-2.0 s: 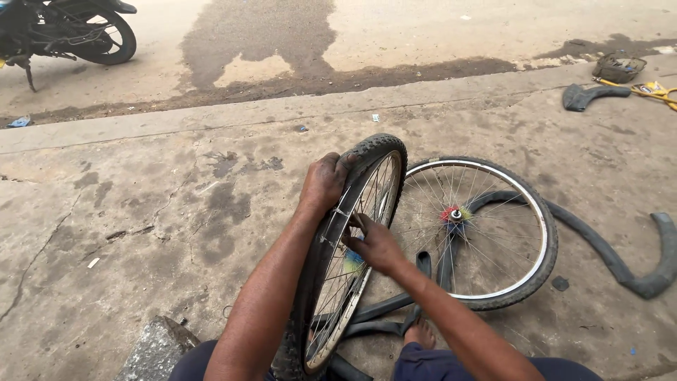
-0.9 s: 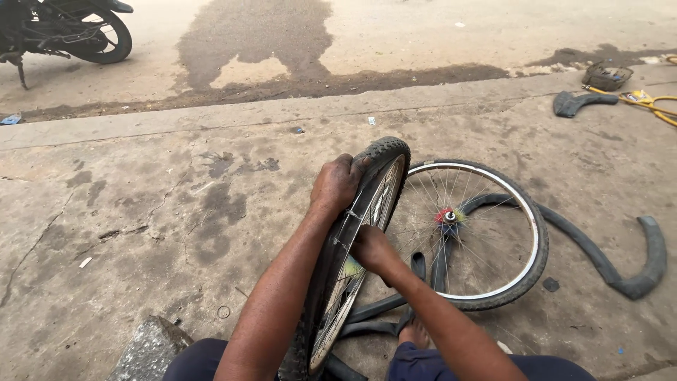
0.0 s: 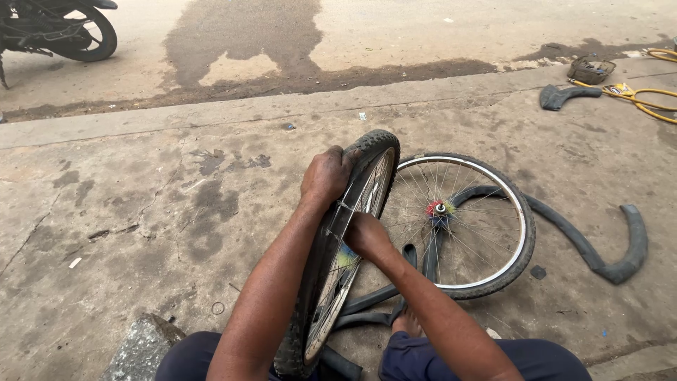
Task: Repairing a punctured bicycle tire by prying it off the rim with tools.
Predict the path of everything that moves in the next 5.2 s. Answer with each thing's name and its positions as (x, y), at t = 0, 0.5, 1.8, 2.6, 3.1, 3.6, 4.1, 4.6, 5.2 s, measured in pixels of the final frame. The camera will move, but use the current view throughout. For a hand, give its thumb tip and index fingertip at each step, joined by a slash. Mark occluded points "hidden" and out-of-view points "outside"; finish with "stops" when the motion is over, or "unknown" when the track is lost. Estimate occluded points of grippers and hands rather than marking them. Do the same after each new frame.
bicycle wheel with knobby black tire and blue-yellow hub brush: (338, 252) (345, 249) (345, 237) (355, 232) (344, 245) (340, 246) (368, 241) (356, 229) (343, 234)
flat-bladed steel prying screwdriver: hidden hidden (370, 279) (430, 206) (437, 220) (437, 235) (438, 224) (412, 232) (418, 222)
left hand: (356, 150)/(344, 165) (363, 150)/(350, 160) (386, 174)/(368, 175) (391, 181)/(383, 184) (389, 189)/(397, 194) (385, 203)/(399, 198) (395, 199)/(400, 204) (382, 190)/(387, 199) (385, 182)/(396, 186)
right hand: (346, 227)/(347, 230) (351, 232)/(349, 230) (374, 278)/(371, 281) (451, 227)/(448, 205) (444, 249)/(440, 216) (460, 262)/(451, 231) (457, 251)/(447, 215) (435, 266)/(423, 222) (436, 255)/(427, 218)

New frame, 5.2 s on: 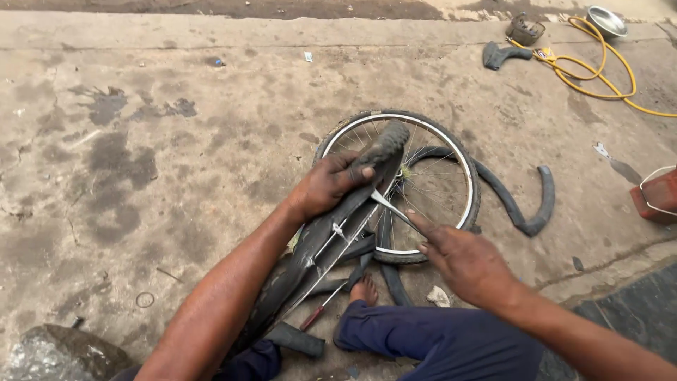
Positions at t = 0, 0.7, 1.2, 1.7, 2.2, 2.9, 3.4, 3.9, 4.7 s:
bicycle wheel with knobby black tire and blue-yellow hub brush: (319, 235) (324, 243) (331, 238) (321, 225) (321, 221) (318, 211) (322, 238) (335, 213) (309, 237)
flat-bladed steel prying screwdriver: (403, 217) (406, 197) (363, 304) (347, 296) (353, 293) (348, 280) (371, 310) (378, 314) (358, 302)
left hand: (371, 174)/(376, 175) (373, 168)/(374, 155) (373, 158)/(372, 156) (357, 141)/(357, 140) (350, 138)/(353, 138) (337, 128)/(339, 133) (343, 139)/(344, 143) (357, 131)/(360, 133) (311, 136)/(311, 142)
right hand: (425, 253)/(412, 211) (413, 230)/(408, 194) (415, 326)/(372, 288) (394, 317)/(352, 286) (408, 324)/(356, 288) (387, 305)/(352, 286) (412, 334)/(376, 303) (422, 348)/(378, 315) (398, 332)/(361, 294)

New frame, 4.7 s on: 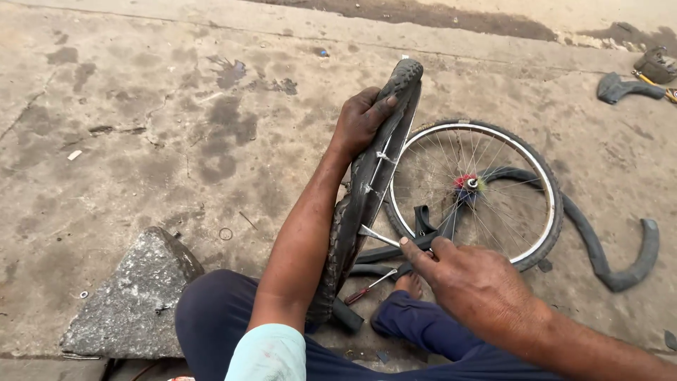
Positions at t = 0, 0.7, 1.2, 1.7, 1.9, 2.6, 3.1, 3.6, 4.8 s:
bicycle wheel with knobby black tire and blue-yellow hub brush: (368, 190) (362, 204) (357, 194) (355, 194) (355, 191) (379, 172) (374, 185) (377, 191) (364, 188)
flat-bladed steel prying screwdriver: (400, 246) (407, 255) (398, 241) (398, 237) (399, 238) (413, 241) (413, 236) (420, 235) (398, 247)
left hand: (393, 100)/(390, 107) (381, 107)/(382, 110) (370, 98)/(368, 110) (366, 97)/(364, 108) (373, 95)/(363, 106) (389, 84)/(368, 75) (385, 91)/(361, 80) (382, 92)/(363, 82) (349, 94)/(328, 88)
right hand: (429, 280)/(403, 240) (426, 282)/(414, 249) (431, 270)/(405, 237) (422, 276)/(403, 232) (426, 282)/(401, 232) (449, 267)/(417, 230) (445, 269)/(417, 230) (440, 257)/(425, 229) (425, 274)/(392, 237)

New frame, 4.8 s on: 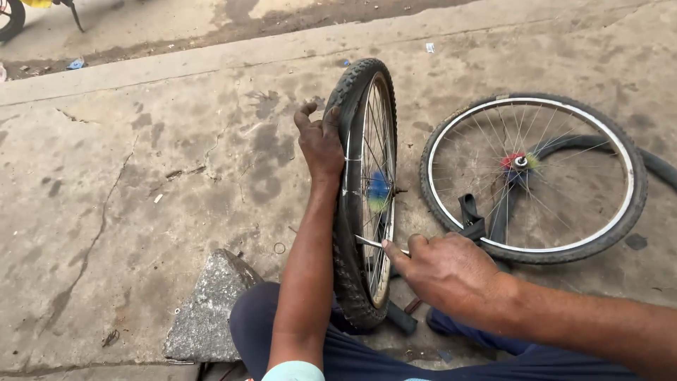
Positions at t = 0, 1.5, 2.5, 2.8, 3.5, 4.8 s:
bicycle wheel with knobby black tire and blue-yellow hub brush: (366, 194) (366, 213) (371, 205) (362, 221) (383, 207) (376, 205)
flat-bladed steel prying screwdriver: (394, 250) (416, 179) (392, 127) (409, 144) (460, 164) (460, 181)
left hand: (333, 109)/(315, 107) (336, 126)/(327, 127) (344, 136)/(340, 134) (329, 150)/(329, 163) (411, 137)/(400, 139) (406, 155)/(414, 158)
right hand: (423, 275)/(386, 240) (436, 198)/(411, 173) (410, 153)/(408, 137) (425, 158)/(417, 143) (469, 175)/(462, 158) (483, 200)/(463, 173)

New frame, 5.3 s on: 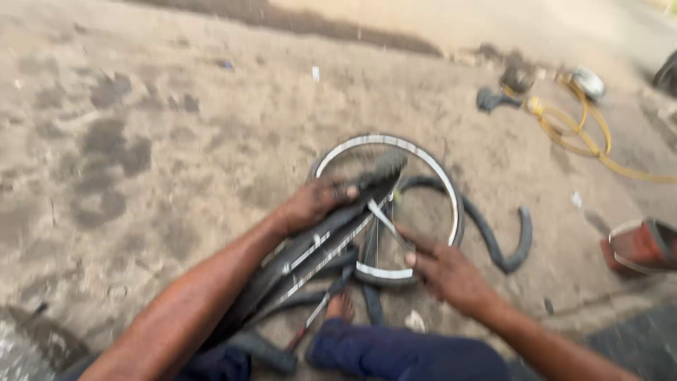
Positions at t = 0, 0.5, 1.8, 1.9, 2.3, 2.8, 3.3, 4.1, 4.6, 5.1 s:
bicycle wheel with knobby black tire and blue-yellow hub brush: (301, 252) (305, 250) (323, 252) (324, 246) (323, 255) (316, 251) (328, 244) (332, 236) stops
flat-bladed steel prying screwdriver: (395, 229) (407, 249) (433, 236) (419, 232) (418, 248) (416, 241) (414, 240) (428, 224) (418, 237) (444, 236)
left hand: (355, 193)/(361, 195) (362, 210)/(367, 211) (376, 212)/(367, 210) (373, 207)/(369, 211) (372, 207)/(372, 213) (373, 201)/(375, 207) (380, 195)/(376, 179) (393, 198)/(384, 195) (389, 197)/(379, 199) (381, 195)/(376, 192)
right hand: (407, 257)/(400, 228) (422, 279)/(406, 248) (436, 254)/(424, 231) (422, 260)/(415, 232) (434, 266)/(419, 235) (425, 259)/(418, 230) (415, 261)/(409, 229) (441, 248)/(428, 223) (423, 260)/(410, 234) (444, 253)/(427, 232)

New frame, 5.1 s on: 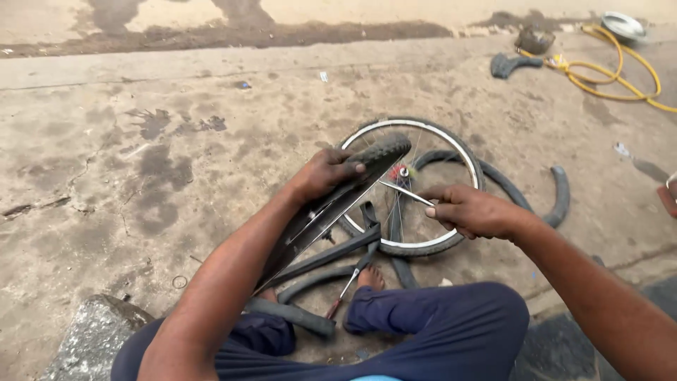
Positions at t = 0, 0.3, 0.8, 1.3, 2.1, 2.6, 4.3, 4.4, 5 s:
bicycle wheel with knobby black tire and blue-yellow hub brush: (326, 214) (327, 219) (321, 204) (330, 210) (305, 207) (310, 205) hidden (303, 190) (321, 206)
flat-bladed steel prying screwdriver: (414, 196) (415, 187) (389, 173) (398, 189) (371, 259) (355, 302) (330, 298) (329, 305) (365, 240)
left hand: (363, 170)/(363, 168) (365, 176)/(360, 179) (353, 163)/(354, 167) (361, 158)/(359, 165) (325, 129)/(298, 137) (298, 119)/(295, 146) unknown
right hand: (428, 214)/(415, 198) (425, 199)/(417, 187) (406, 205)/(401, 185) (411, 206)/(405, 193) (337, 256)/(342, 250) (303, 170)/(301, 161) (339, 300)/(340, 293) (339, 300)/(340, 297) (389, 257)/(391, 246)

